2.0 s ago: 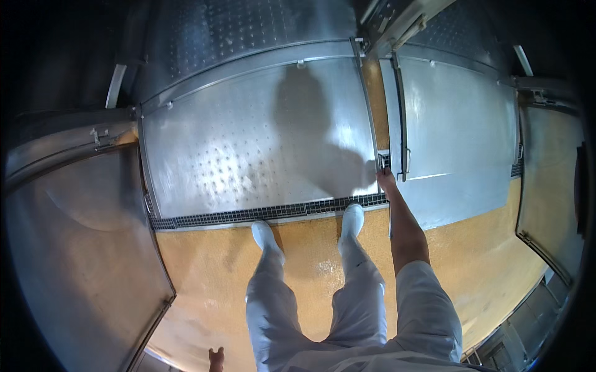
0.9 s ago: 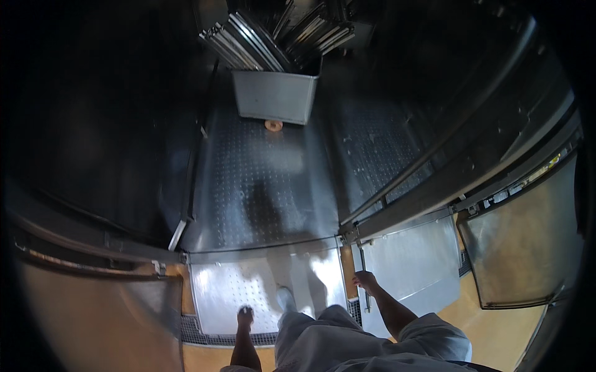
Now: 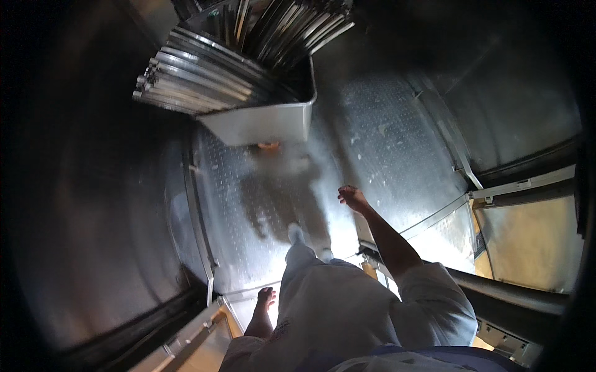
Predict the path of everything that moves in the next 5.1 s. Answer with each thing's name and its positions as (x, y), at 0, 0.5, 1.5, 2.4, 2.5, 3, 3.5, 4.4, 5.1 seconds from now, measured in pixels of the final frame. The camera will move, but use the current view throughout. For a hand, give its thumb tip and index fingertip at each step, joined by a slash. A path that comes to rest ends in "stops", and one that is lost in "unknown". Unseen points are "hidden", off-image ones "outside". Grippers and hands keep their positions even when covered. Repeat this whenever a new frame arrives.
steel wheeled bin of metal rods: (256, 100) (256, 100) (266, 70) (273, 75) (274, 75) (279, 89) (283, 88) (294, 80) (306, 95)
left hand: (270, 288)/(271, 289) (289, 129)/(287, 135) (282, 120)/(281, 128) (302, 117)/(303, 122) (306, 116)/(307, 120) (321, 107)/(321, 111) (327, 98)/(324, 111) (340, 110)/(339, 119) (353, 96)/(354, 102)
right hand: (338, 194)/(336, 197) (387, 193)/(386, 196) (334, 4)/(335, 9) (325, 2)/(321, 6) outside/(319, 5) outside/(308, 6) outside/(307, 2) (311, 3)/outside outside

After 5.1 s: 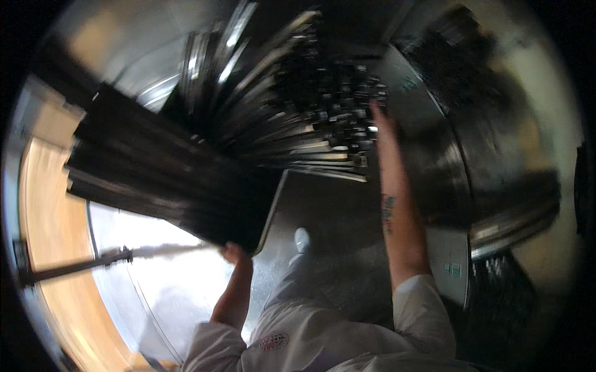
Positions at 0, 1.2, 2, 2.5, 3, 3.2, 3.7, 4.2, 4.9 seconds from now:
steel wheeled bin of metal rods: (216, 169) (240, 182) (244, 168) (301, 89) (285, 109) (273, 144) (252, 193) (245, 196) (241, 191)
left hand: (230, 239)/(227, 241) (265, 252)/(256, 260) (279, 256)/(272, 267) (341, 261)/(339, 265) (335, 217)/(331, 221) (330, 219)/(319, 225) (299, 209)/(291, 208) (297, 210)/(295, 209) (300, 210)/(298, 210)
right hand: (375, 101)/(384, 106) (349, 92)/(357, 96) (359, 103)/(366, 111) (353, 119)/(351, 112) (355, 116)/(347, 118) (352, 110)/(348, 119) (354, 85)/(345, 92) (357, 93)/(353, 97) (358, 94)/(355, 98)

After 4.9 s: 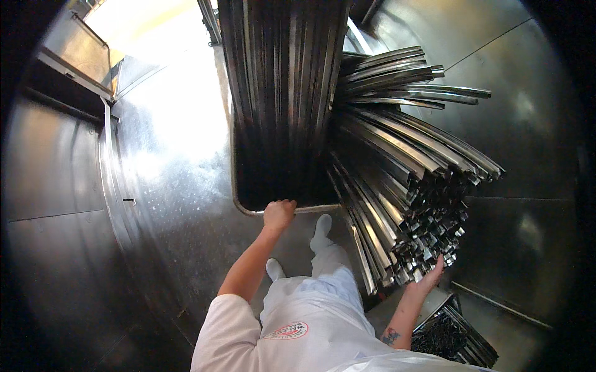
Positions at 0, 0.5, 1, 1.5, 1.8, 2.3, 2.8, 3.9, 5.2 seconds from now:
steel wheeled bin of metal rods: (300, 135) (298, 136) (293, 143) (297, 136) (292, 139) (291, 138) (301, 128) (307, 135) (322, 128)
left hand: (291, 211)/(291, 208) (292, 208)/(293, 206) (296, 214)/(295, 213) (291, 203)/(291, 197) (273, 211)/(273, 205) (273, 207)/(272, 202) (270, 196)/(272, 195) (265, 180)/(269, 177) (272, 162)/(277, 154)
right hand: (443, 254)/(436, 251) (445, 250)/(438, 244) (447, 259)/(444, 253) (451, 239)/(445, 231) (448, 251)/(445, 242) (449, 251)/(448, 244) (451, 242)/(447, 231) (457, 231)/(453, 220) (476, 217)/(473, 207)

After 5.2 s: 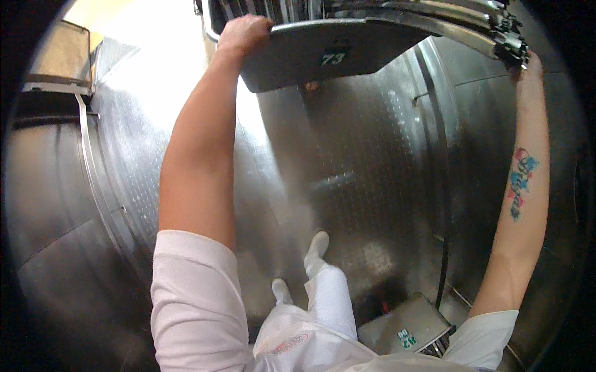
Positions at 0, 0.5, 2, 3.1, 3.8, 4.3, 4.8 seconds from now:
steel wheeled bin of metal rods: (317, 33) (303, 17) (346, 21) (323, 9) outside stops
left hand: (263, 30)/(268, 27) (253, 26)/(255, 25) outside (275, 5)/outside (120, 130)/(123, 133) (104, 52)/(107, 55) (99, 50)/(101, 52)
right hand: (521, 46)/(513, 40) (514, 29)/(509, 30) (507, 45)/(499, 41) (488, 26)/(481, 38) (251, 55)/(255, 62) outside/(180, 3) outside

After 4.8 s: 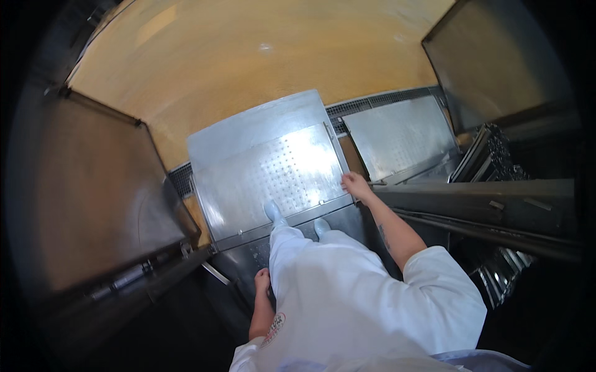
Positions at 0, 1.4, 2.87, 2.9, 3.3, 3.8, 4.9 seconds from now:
left hand: (264, 267)/(266, 267) (264, 51)/(264, 55) (391, 50)/(390, 51) (395, 53)/(394, 54) (445, 98)/(446, 102) (475, 158)/(479, 165) (465, 163)/(463, 165)
right hand: (342, 179)/(340, 179) (332, 86)/(332, 89) (428, 88)/(428, 91) (438, 88)/(437, 92) (496, 111)/(500, 117) (494, 127)/(494, 136) (487, 137)/(485, 141)

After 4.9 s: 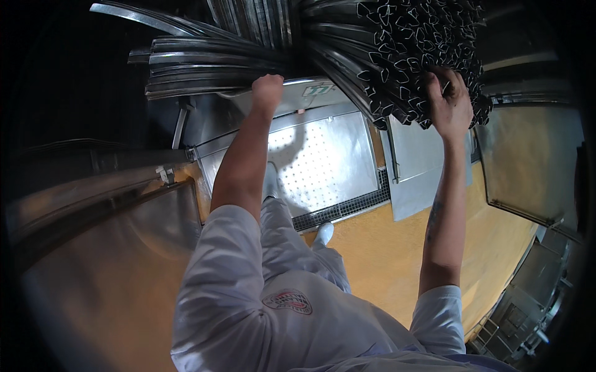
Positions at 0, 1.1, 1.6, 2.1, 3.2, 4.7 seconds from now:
steel wheeled bin of metal rods: (303, 60) (299, 63) (301, 79) (286, 89) (299, 90) (313, 110)
left hand: (278, 86)/(279, 84) (296, 94)/(297, 91) (285, 110)/(288, 107) (286, 117)/(276, 112) (295, 124)/(288, 118) (322, 141)/(313, 132)
right hand: (431, 75)/(434, 69) (439, 68)/(440, 60) (428, 115)/(432, 106) (413, 138)/(416, 134) (436, 151)/(440, 146) (465, 182)/(465, 176)

